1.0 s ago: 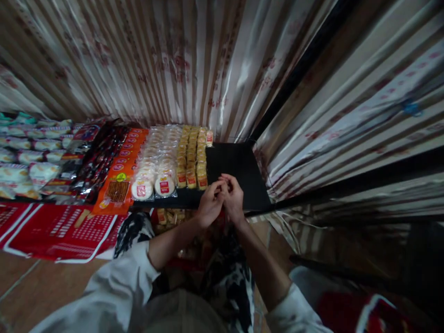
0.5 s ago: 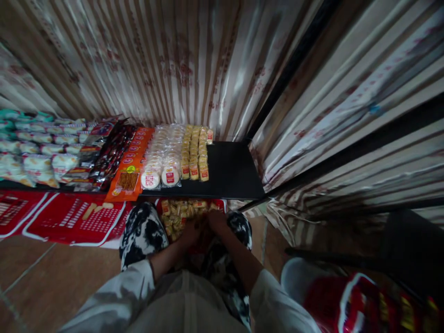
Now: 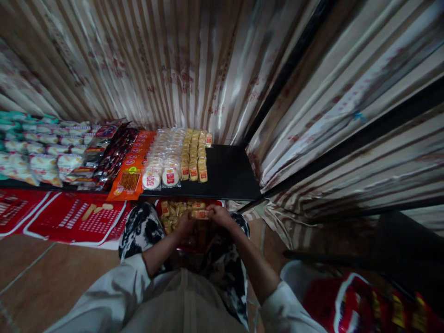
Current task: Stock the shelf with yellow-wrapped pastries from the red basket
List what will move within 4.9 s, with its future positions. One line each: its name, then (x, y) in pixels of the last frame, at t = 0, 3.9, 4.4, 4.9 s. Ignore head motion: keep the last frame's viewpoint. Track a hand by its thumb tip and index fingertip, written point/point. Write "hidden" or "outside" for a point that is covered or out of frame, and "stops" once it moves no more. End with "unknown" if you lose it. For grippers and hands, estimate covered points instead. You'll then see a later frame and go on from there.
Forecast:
yellow-wrapped pastry: (201, 215) (209, 144) stops
right hand: (207, 214)/(206, 212) (202, 229)/(201, 229) (211, 213)/(208, 212) (207, 214)/(208, 210)

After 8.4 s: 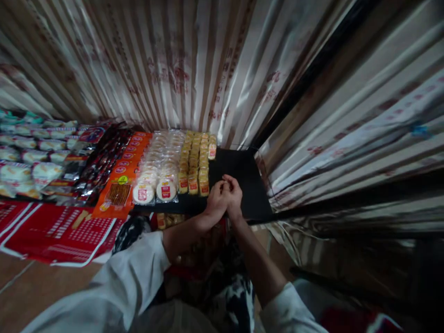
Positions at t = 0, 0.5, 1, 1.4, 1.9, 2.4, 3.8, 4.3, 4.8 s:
yellow-wrapped pastry: hidden hidden hidden hidden (195, 232) (216, 220) (214, 152) (214, 153) (212, 158)
right hand: (225, 183)/(225, 177) (203, 232)/(199, 229) (206, 232)/(202, 229) (203, 233)/(200, 228) (199, 235)/(194, 226) (222, 226)/(227, 212) (217, 164)/(216, 156) (215, 164)/(212, 158) (225, 194)/(223, 185)

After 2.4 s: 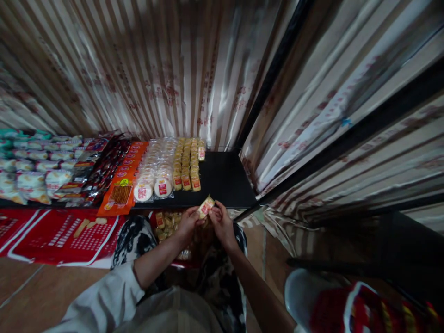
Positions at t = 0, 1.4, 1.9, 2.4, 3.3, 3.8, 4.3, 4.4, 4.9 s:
yellow-wrapped pastry: (205, 207) (202, 154) (202, 154) (201, 158) stops
yellow-wrapped pastry: hidden hidden hidden hidden hidden hidden (193, 225) (195, 222) (198, 217)
right hand: (211, 211)/(215, 202) (206, 164)/(205, 157) (205, 164)/(202, 160) (213, 186)/(211, 179) (197, 217)/(193, 215) unknown

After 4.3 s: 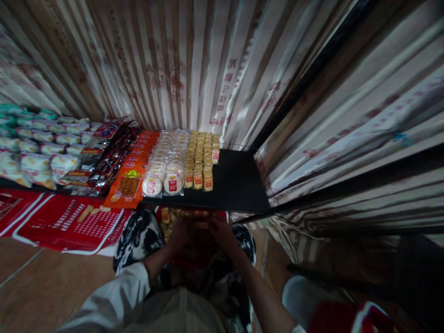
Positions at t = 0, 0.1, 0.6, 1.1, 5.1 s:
yellow-wrapped pastry: (201, 225) (204, 223) (211, 220) (211, 220) (217, 159)
left hand: (191, 228)/(194, 221) (189, 228)/(193, 220) (205, 221)/(202, 217) (202, 220)/(205, 213) unknown
right hand: (211, 225)/(207, 223) (215, 226)/(212, 223) (223, 220)/(219, 212) (220, 216)/(219, 207) (183, 224)/(179, 217)

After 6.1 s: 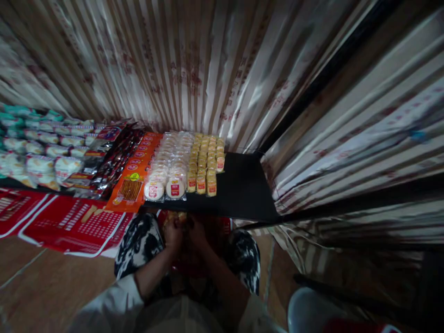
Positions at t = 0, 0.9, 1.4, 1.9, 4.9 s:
yellow-wrapped pastry: (180, 218) (231, 192) (225, 176) (222, 165) (221, 170)
left hand: (177, 222)/(180, 219) (229, 205)/(226, 193) unknown
right hand: (185, 223)/(183, 216) (231, 197)/(231, 190) unknown

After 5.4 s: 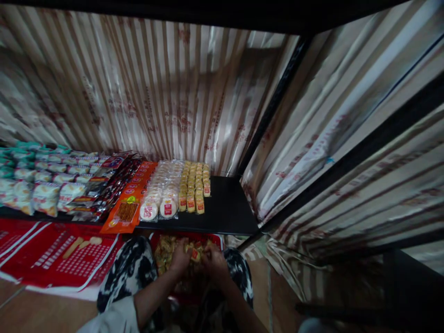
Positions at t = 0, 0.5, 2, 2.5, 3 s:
yellow-wrapped pastry: (195, 253) (205, 229) (208, 192) stops
left hand: (189, 250)/(189, 240) (206, 230)/(206, 217) unknown
right hand: (204, 253)/(202, 252) (210, 237)/(207, 232) (211, 196)/(211, 193) (211, 198)/(212, 193) (210, 202)/(213, 192)

